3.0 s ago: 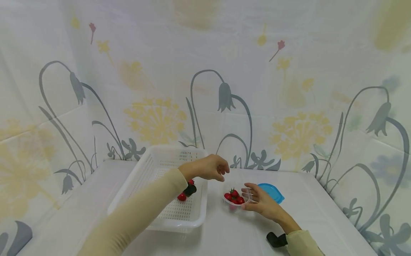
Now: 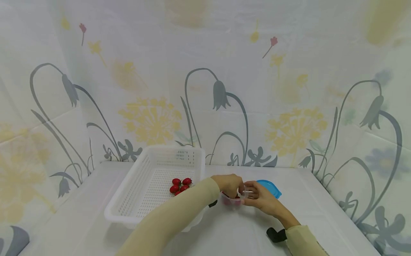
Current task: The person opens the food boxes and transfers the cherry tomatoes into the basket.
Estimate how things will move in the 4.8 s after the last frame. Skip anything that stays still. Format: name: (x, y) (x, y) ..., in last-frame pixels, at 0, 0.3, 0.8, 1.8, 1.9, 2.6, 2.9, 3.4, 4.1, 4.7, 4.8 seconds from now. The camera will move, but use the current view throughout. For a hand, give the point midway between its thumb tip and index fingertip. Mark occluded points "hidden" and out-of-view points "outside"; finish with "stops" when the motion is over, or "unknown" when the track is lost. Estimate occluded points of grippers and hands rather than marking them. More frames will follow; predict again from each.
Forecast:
red cherry tomato: hidden hidden hidden (227, 174) (221, 171) (184, 182) (179, 187) (173, 192) (173, 196) (169, 196) (169, 196)
left hand: (240, 196) (240, 197) (239, 199) (231, 179) (225, 176) (188, 183) (181, 188) (175, 194) (176, 193) (195, 177) (201, 175)

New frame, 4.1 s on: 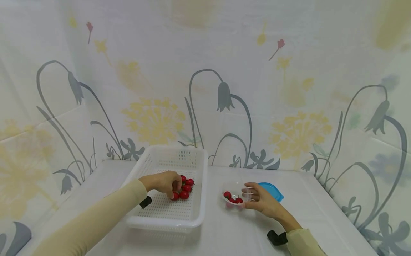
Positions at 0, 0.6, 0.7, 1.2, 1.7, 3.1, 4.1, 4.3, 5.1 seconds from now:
red cherry tomato: (240, 201) (240, 201) (240, 201) (240, 201) (240, 201) (240, 201) (240, 199) (240, 193) (213, 171)
left hand: (178, 193) (197, 178) (204, 176) (231, 182) (241, 189) (241, 200) (241, 199) (241, 193) (214, 172)

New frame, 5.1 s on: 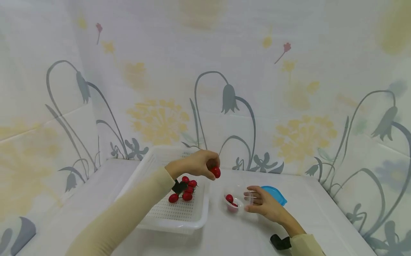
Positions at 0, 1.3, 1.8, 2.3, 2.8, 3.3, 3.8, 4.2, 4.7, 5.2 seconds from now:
red cherry tomato: (216, 172) (179, 189) stops
left hand: (217, 174) (181, 189) (180, 188) (190, 178) (215, 175) (236, 184) (243, 193) (243, 198) (242, 200) (240, 203)

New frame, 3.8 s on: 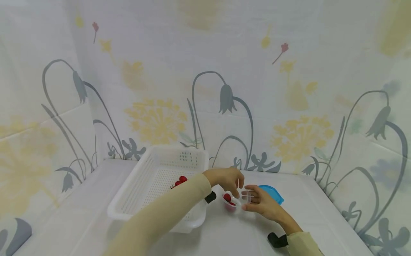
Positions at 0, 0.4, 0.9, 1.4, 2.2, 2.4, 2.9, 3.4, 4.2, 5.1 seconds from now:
red cherry tomato: (227, 197) (227, 197) (227, 197) (229, 200) hidden hidden hidden (227, 175) (192, 181) (190, 201)
left hand: (241, 192) (241, 197) (240, 199) (238, 202) (238, 202) (238, 201) (238, 192) (229, 177) (195, 182) (192, 196)

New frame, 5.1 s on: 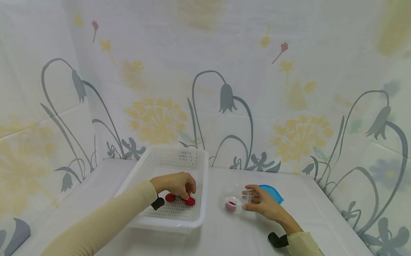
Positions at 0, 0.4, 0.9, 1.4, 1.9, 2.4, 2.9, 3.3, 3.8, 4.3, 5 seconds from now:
red cherry tomato: (190, 201) (180, 214) stops
red cherry tomato: (231, 204) (231, 204) (231, 204) (231, 204) (231, 204) (231, 204) (234, 203) (236, 203) (237, 202) (238, 195) (228, 178)
left hand: (192, 195) (192, 194) (207, 181) (230, 179) (238, 192) (237, 200) (235, 202) (236, 204) (236, 202) (238, 195) (230, 179)

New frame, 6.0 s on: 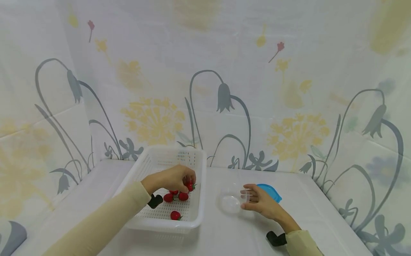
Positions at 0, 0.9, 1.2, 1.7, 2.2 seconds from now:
red cherry tomato: (189, 186) (187, 198) (187, 200) (186, 206) (186, 206)
left hand: (192, 187) (191, 198) stops

